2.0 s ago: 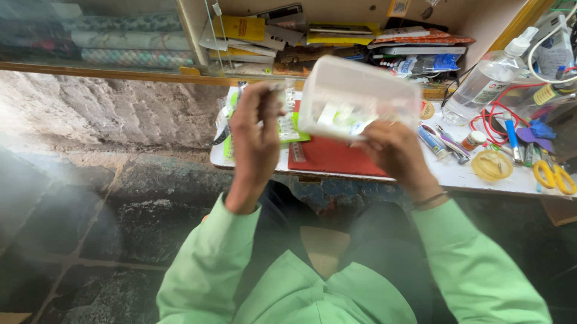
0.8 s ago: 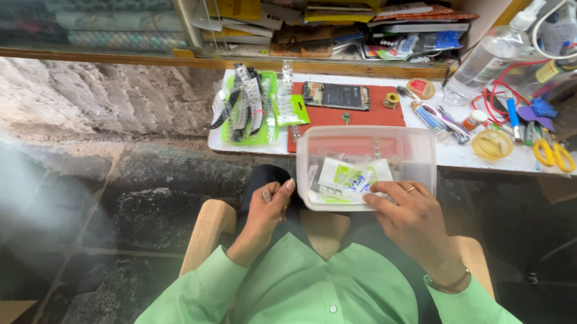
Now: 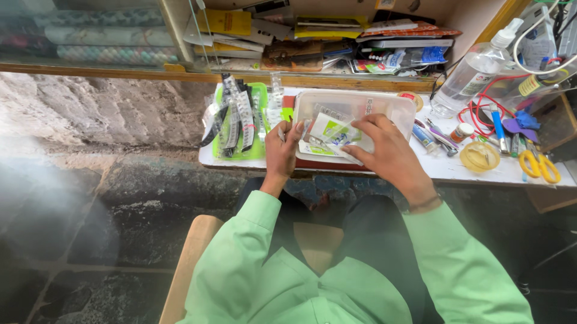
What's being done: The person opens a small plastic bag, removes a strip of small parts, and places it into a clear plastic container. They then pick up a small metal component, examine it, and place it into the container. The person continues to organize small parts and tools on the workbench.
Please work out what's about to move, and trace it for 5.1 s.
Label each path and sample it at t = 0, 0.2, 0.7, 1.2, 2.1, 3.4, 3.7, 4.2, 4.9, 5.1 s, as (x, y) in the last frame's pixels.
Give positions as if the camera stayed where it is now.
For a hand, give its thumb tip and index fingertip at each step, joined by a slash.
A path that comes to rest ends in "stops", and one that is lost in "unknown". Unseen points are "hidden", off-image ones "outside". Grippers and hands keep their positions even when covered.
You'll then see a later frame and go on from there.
white and green small plastic bag: (333, 132) (330, 135) (363, 119) (374, 110) (363, 125) (386, 131) (385, 128) (378, 138) (364, 148) (364, 148)
clear strip of small metal parts: hidden hidden (334, 150) (334, 150) (334, 150) (334, 150) (319, 145) (340, 123) (351, 125) (352, 126)
right hand: (347, 149)/(355, 124) (337, 154)/(350, 112) (373, 126)/(371, 117) (388, 122)/(382, 101) (342, 141)/(335, 128) (346, 147)/(332, 131) (341, 141)/(334, 128) (348, 118)/(351, 104) (382, 108)/(380, 106) (380, 112)/(380, 109)

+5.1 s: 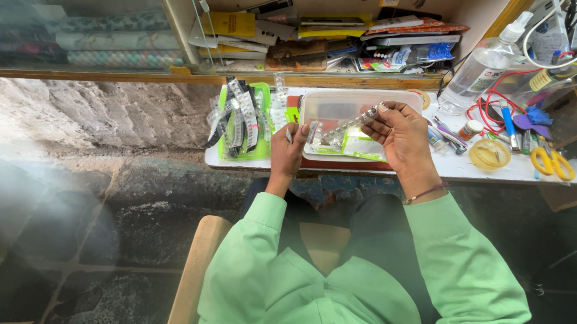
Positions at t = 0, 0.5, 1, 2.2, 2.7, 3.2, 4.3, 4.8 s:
clear plastic container: (360, 126) (360, 126) (360, 120) (371, 129) (367, 134) (363, 137) (352, 127) (352, 127)
clear strip of small metal parts: (352, 123) (355, 123) (358, 116) (365, 135) stops
green packet with clear parts strip: (283, 112) (283, 112) (283, 112) (283, 112) (283, 112) (283, 112) (283, 112) (285, 131)
small thin metal tool: (288, 136) (290, 136) (291, 130) (336, 114) hidden hidden hidden hidden
left hand: (308, 125)/(299, 142) (309, 125)/(298, 142) (307, 117)/(298, 142) (355, 116)/(332, 120) (328, 115)/(322, 98) (304, 133)/(313, 101) (271, 124)/(262, 112) (286, 115)/(274, 97)
right hand: (384, 109)/(384, 106) (385, 110)/(386, 107) (378, 106)/(386, 95) (388, 170)/(390, 160) (384, 176)/(384, 167) (364, 180)/(373, 143) (380, 156)/(387, 138) (334, 230)/(337, 225)

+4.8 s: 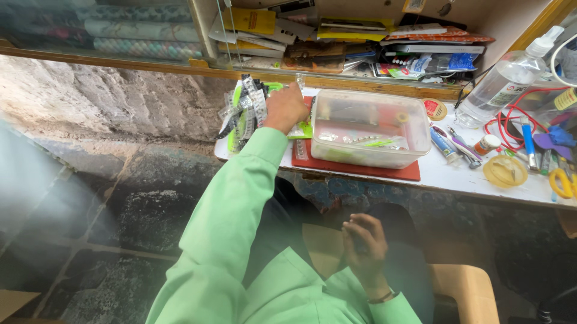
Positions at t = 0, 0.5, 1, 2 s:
green packet with clear parts strip: (302, 126) (299, 127) (292, 102) (263, 56)
left hand: (304, 111)/(293, 93) (305, 112)/(295, 92) (291, 84)/(287, 76) (251, 37)/(249, 32)
right hand: (343, 228)/(346, 223) (340, 228)/(340, 224) (338, 230)/(339, 225) (346, 124)/(354, 109)

